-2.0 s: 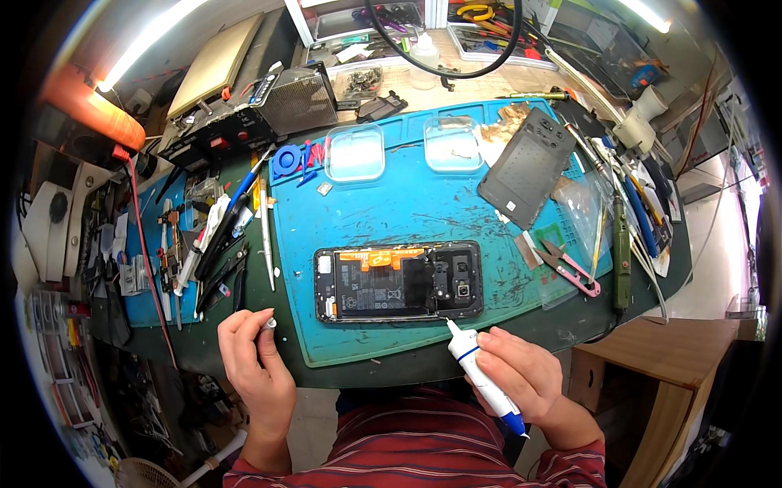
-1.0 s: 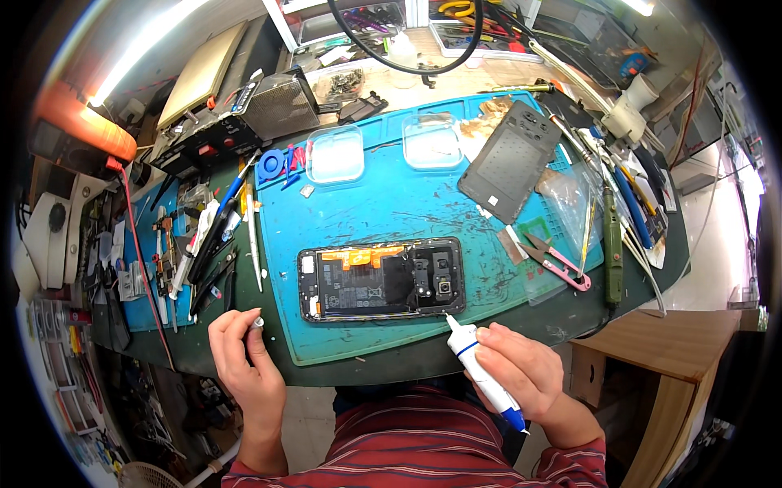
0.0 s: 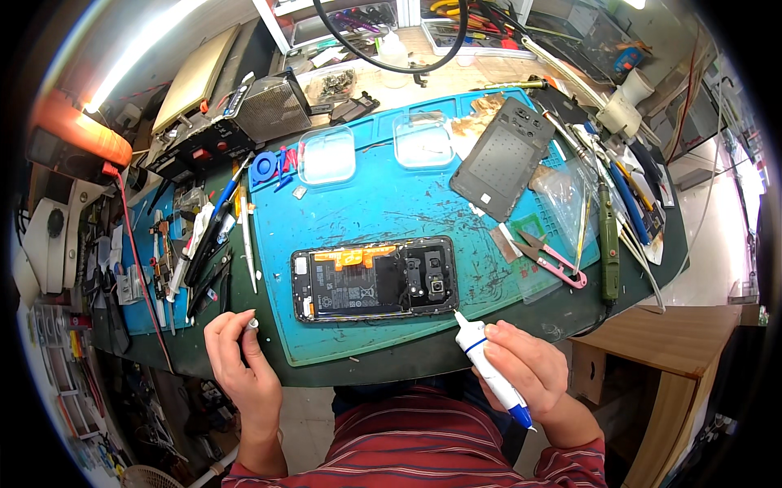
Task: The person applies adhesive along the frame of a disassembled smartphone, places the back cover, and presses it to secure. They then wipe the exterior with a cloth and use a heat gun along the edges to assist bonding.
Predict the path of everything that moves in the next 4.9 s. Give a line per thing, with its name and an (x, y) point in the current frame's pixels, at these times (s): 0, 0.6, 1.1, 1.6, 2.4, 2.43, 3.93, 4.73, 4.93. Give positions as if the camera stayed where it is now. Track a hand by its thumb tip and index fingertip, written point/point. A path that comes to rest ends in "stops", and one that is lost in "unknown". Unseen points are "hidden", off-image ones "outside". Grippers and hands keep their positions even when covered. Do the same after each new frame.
white and blue B-7000 glue tube: (492, 370) (579, 356) (567, 386) (540, 377) (556, 388) (544, 394) (540, 423) outside hidden
small white glue cap: (253, 323) (252, 321) (408, 408) (467, 393) (471, 385) (477, 390) hidden hidden hidden
left hand: (247, 329)/(248, 315) (248, 332)/(248, 323) (396, 407)/(401, 400) (464, 399)/(473, 381) (472, 394)/(477, 378) (473, 395)/(479, 379) (474, 411)/(466, 418) (274, 340)/(274, 337) (279, 377)/(288, 356)
right hand: (483, 365)/(487, 343) (561, 351)/(583, 305) (570, 399)/(562, 358) (549, 382)/(536, 349) (524, 405)/(541, 360) (516, 410)/(537, 363) (564, 436)/(533, 381) outside outside

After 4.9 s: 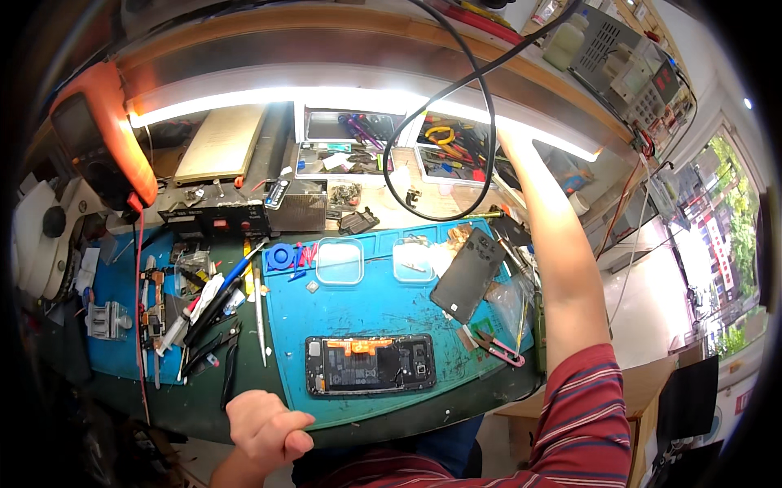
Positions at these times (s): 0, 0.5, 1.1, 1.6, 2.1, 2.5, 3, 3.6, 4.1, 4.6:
dark phone back cover: (468, 274) (465, 279) (508, 320) (389, 426) (412, 425) (391, 374) (353, 324) (335, 313) (369, 363) (373, 365)
left hand: (312, 434)/(302, 419) (311, 421)/(308, 405) (327, 411)/(323, 372) (362, 446)/(366, 410) (380, 465)/(381, 407) (355, 412)/(360, 351) (328, 377)/(313, 306) (318, 367)/(295, 297) (343, 405)/(340, 340) (342, 408)/(347, 346)
right hand: (491, 104)/(496, 99) (487, 270)/(461, 245) (505, 341)/(500, 339) (471, 450)/(488, 404) (448, 440)/(457, 373) (431, 402)/(442, 327) (473, 336)/(490, 293) (473, 365)/(480, 336) (445, 384)/(446, 353) (438, 390)/(440, 360)

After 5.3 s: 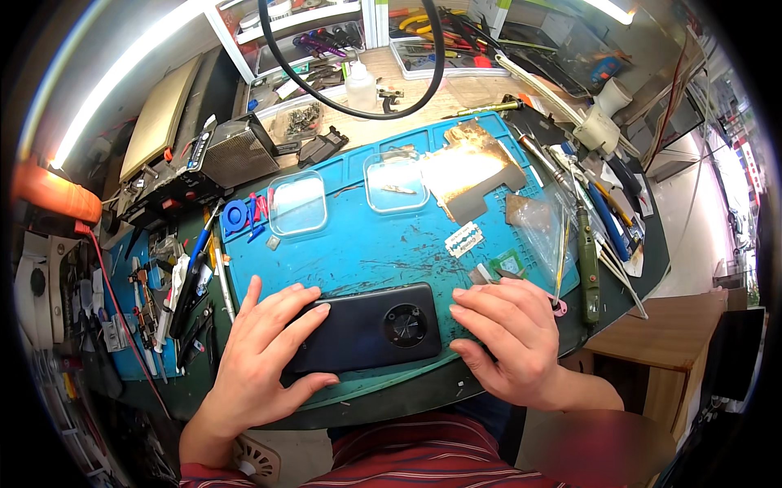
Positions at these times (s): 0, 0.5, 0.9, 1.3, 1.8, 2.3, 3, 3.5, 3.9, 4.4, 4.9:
right hand: (459, 341)/(463, 311) (439, 367)/(440, 326) (439, 366)/(438, 325) (434, 370)/(430, 327) (433, 369)/(429, 325) (431, 368)/(429, 324) (443, 351)/(432, 326) (439, 353)/(431, 325) (427, 371)/(419, 324) (425, 366)/(418, 326) (430, 362)/(421, 327)

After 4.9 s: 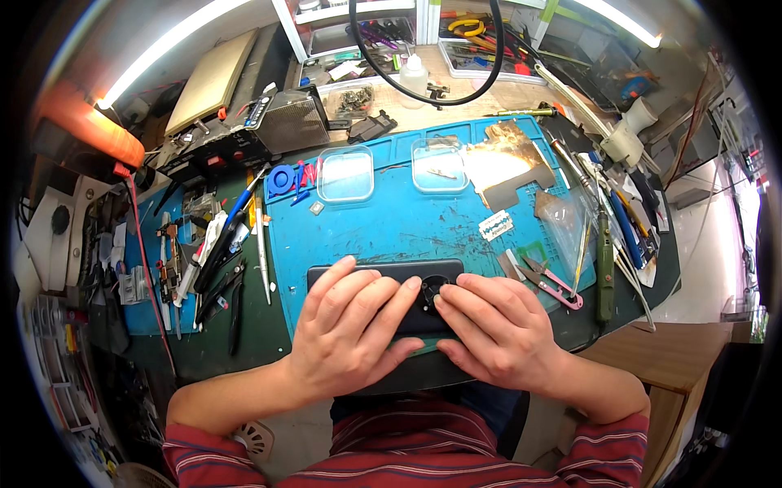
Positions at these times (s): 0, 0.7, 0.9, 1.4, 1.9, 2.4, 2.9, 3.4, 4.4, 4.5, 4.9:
left hand: (420, 341)/(409, 285) (345, 339)/(378, 314) (354, 343)/(377, 315) (401, 363)/(382, 295) (397, 357)/(370, 281) (404, 367)/(363, 292) (400, 363)/(367, 298) (409, 367)/(372, 312) (413, 340)/(415, 288) (412, 325)/(404, 290) (402, 348)/(376, 357)
right hand: (453, 339)/(450, 302) (459, 341)/(440, 308) (453, 342)/(442, 307) (446, 347)/(438, 305) (529, 283)/(538, 250) (634, 200)/(636, 198) (607, 175)/(611, 175) (617, 170)/(618, 170) (474, 278)/(447, 283) (469, 289)/(445, 290) (445, 297)/(460, 286)

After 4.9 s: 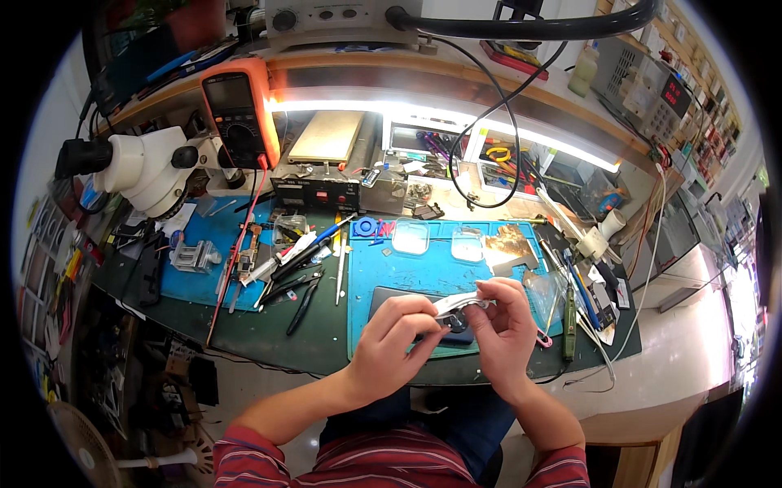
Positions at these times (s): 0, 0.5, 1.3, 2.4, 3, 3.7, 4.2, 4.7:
small white wiping cloth: (459, 303) (451, 307) (506, 313) (473, 340) (447, 354) (494, 288) (479, 324) (467, 334)
small translucent squeeze bottle: (464, 184) (464, 184) hidden (414, 322) (431, 329) (416, 269) (426, 266) (427, 268)
left hand: (443, 329)/(435, 322) (437, 317)/(436, 302) (295, 290)/(298, 285) (398, 338)/(418, 302) (403, 336)/(437, 313) (415, 284)/(417, 252) (425, 285)/(426, 238) (343, 275)/(333, 221)
right hand: (470, 304)/(480, 295) (470, 317)/(466, 304) (514, 326)/(515, 310) (485, 342)/(475, 328) (461, 351)/(448, 343) (497, 303)/(495, 293) (485, 349)/(477, 330) (467, 360)/(463, 340)

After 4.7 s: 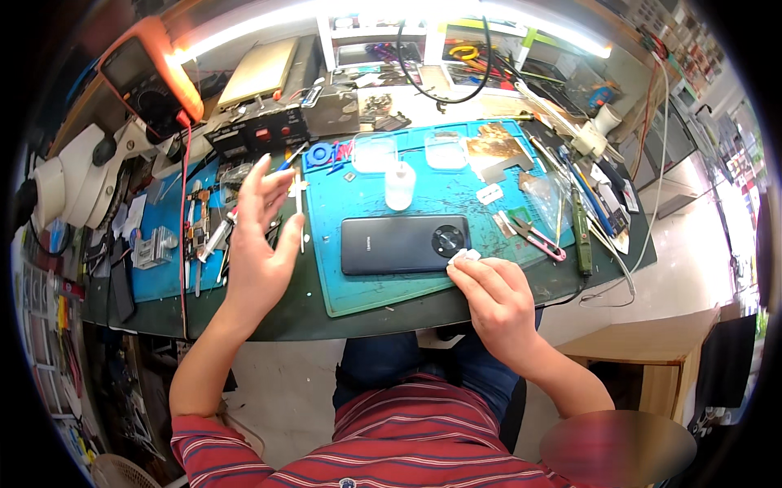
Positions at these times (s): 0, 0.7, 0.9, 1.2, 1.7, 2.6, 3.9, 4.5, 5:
dark phone back cover: (404, 244) (409, 243) (411, 245) (415, 245) (415, 250) (422, 251) (409, 246) (420, 234) (383, 253)
black smartphone body: (404, 246) (409, 245) (410, 247) (414, 247) (415, 252) (421, 253) (409, 248) (420, 235) (384, 252)
small white wiping cloth: (464, 257) (425, 244) (473, 240) (446, 262) (480, 228) (396, 240) (471, 241) (501, 196) (486, 205)
small translucent squeeze bottle: (400, 185) (400, 185) (400, 185) (400, 185) (400, 185) (400, 185) (400, 185) (400, 185) (456, 139)
left hand: (299, 217)/(271, 157) (339, 278)/(354, 230) (350, 278)/(370, 239) (350, 279)/(367, 244) (360, 302)/(363, 253) (367, 316)/(367, 262) (360, 274)/(367, 230) (373, 256)/(390, 230) (347, 267)/(354, 249)
right hand: (470, 289)/(460, 267) (416, 258)/(409, 248) (461, 251)/(456, 240) (434, 295)/(418, 273) (468, 225)/(459, 214) (376, 236)/(361, 214) (473, 255)/(457, 232) (518, 188)/(515, 164) (446, 153)/(449, 128)

